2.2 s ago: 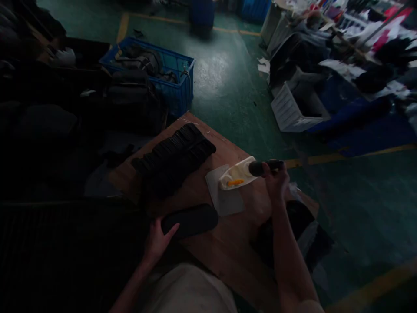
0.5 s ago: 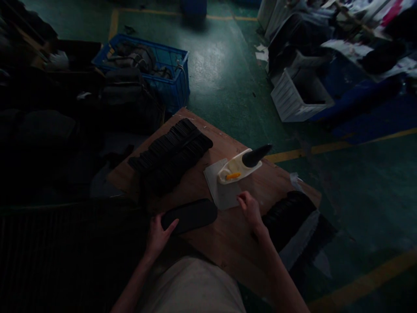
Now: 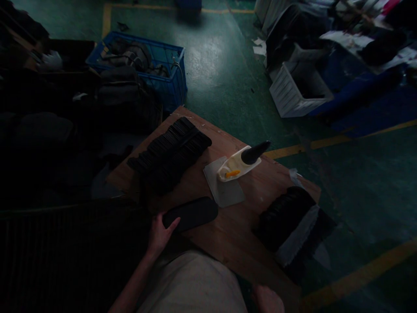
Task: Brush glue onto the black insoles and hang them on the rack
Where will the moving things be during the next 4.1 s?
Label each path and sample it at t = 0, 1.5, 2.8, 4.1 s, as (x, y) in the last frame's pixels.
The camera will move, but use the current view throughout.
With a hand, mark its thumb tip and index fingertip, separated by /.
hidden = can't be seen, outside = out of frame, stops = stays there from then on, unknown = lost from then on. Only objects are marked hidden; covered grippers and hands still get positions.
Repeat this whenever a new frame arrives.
yellow-handled glue brush: (231, 174) (238, 183) (182, 238) (178, 257)
left hand: (178, 217)/(167, 213) (179, 222)/(168, 221) (170, 231)/(170, 231) (170, 232)/(169, 233)

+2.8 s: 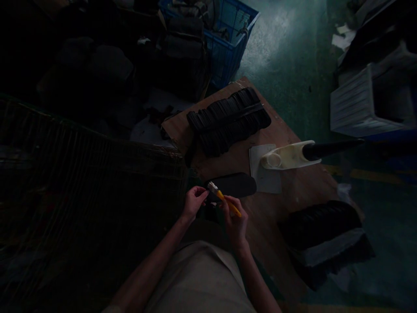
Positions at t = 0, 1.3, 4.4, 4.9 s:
yellow-handled glue brush: (225, 200) (218, 214) hidden hidden
black insole: (231, 185) (231, 188) (108, 145) (108, 146)
left hand: (210, 191)/(206, 192) (210, 191)/(205, 192) (125, 149)/(122, 149) (129, 147)/(126, 148)
right hand: (227, 204)/(226, 199) (221, 218)/(217, 212) unknown

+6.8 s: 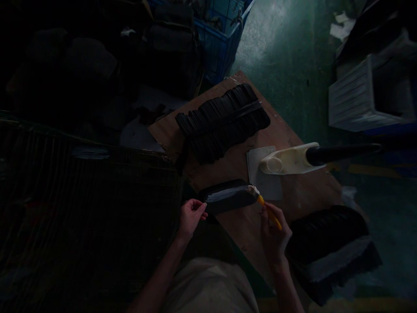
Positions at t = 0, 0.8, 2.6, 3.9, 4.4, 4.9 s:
yellow-handled glue brush: (266, 207) (241, 224) hidden (188, 212) (233, 216) (237, 218)
black insole: (229, 196) (230, 196) (76, 194) (87, 167) stops
left hand: (208, 202)/(203, 205) (207, 202)/(203, 205) (81, 208)/(77, 209) (130, 180)/(129, 183) (207, 203)/(201, 205) (209, 200)/(204, 203)
right hand: (264, 211)/(264, 205) (240, 229)/(239, 222) unknown

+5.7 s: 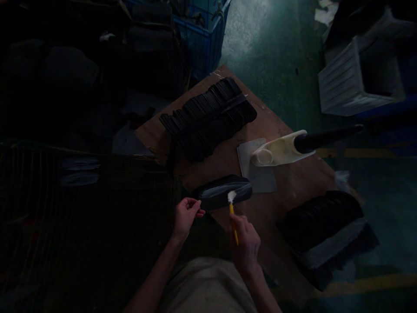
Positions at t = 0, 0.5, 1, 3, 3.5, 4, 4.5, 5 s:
yellow-handled glue brush: (233, 217) (260, 215) (222, 229) hidden hidden (184, 215) (225, 211) (237, 207)
black insole: (223, 191) (224, 192) (225, 192) (70, 200) (76, 195) stops
left hand: (203, 199)/(198, 203) (203, 200)/(198, 203) (203, 200)/(198, 203) (80, 201)/(77, 204) (102, 191)/(95, 195) (110, 198)/(105, 200) (203, 205)/(197, 207) (203, 202)/(198, 205)
right hand: (233, 223)/(230, 216) (257, 219)/(257, 213) (227, 233)/(223, 227) unknown

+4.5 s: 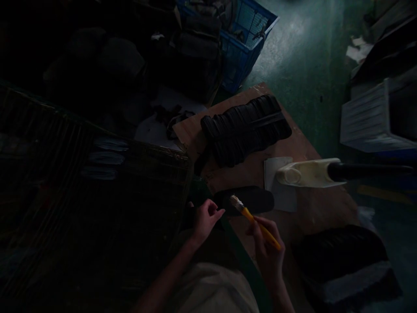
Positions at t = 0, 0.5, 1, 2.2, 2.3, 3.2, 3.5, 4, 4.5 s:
yellow-handled glue brush: (254, 222) (264, 220) (286, 224) (291, 233) (288, 232) (290, 240) (276, 233) (247, 219) (214, 203)
black insole: (245, 201) (244, 202) (245, 202) (246, 202) (246, 202) (246, 203) (247, 203) (245, 211) (141, 198)
left hand: (225, 210)/(218, 211) (224, 207)/(218, 209) (227, 206)/(219, 209) (227, 209)/(219, 210) (227, 209)/(218, 210) (228, 210)/(220, 211) (227, 210)/(220, 211) (222, 219)/(216, 218) (124, 217)/(123, 215)
right hand: (255, 226)/(255, 220) (261, 225)/(261, 219) (286, 228)/(287, 223) (285, 237)/(285, 232) (284, 237)/(285, 231) (285, 240)/(284, 236) (273, 241)/(273, 235) unknown

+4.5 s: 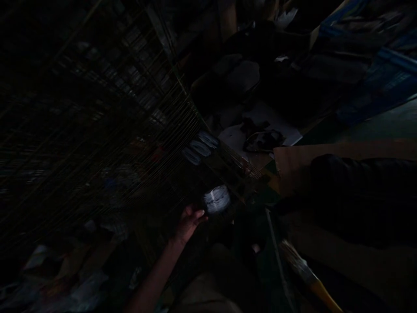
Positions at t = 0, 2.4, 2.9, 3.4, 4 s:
yellow-handled glue brush: (315, 283) hidden (248, 232) outside outside
black insole: (217, 200) hidden (183, 167) stops

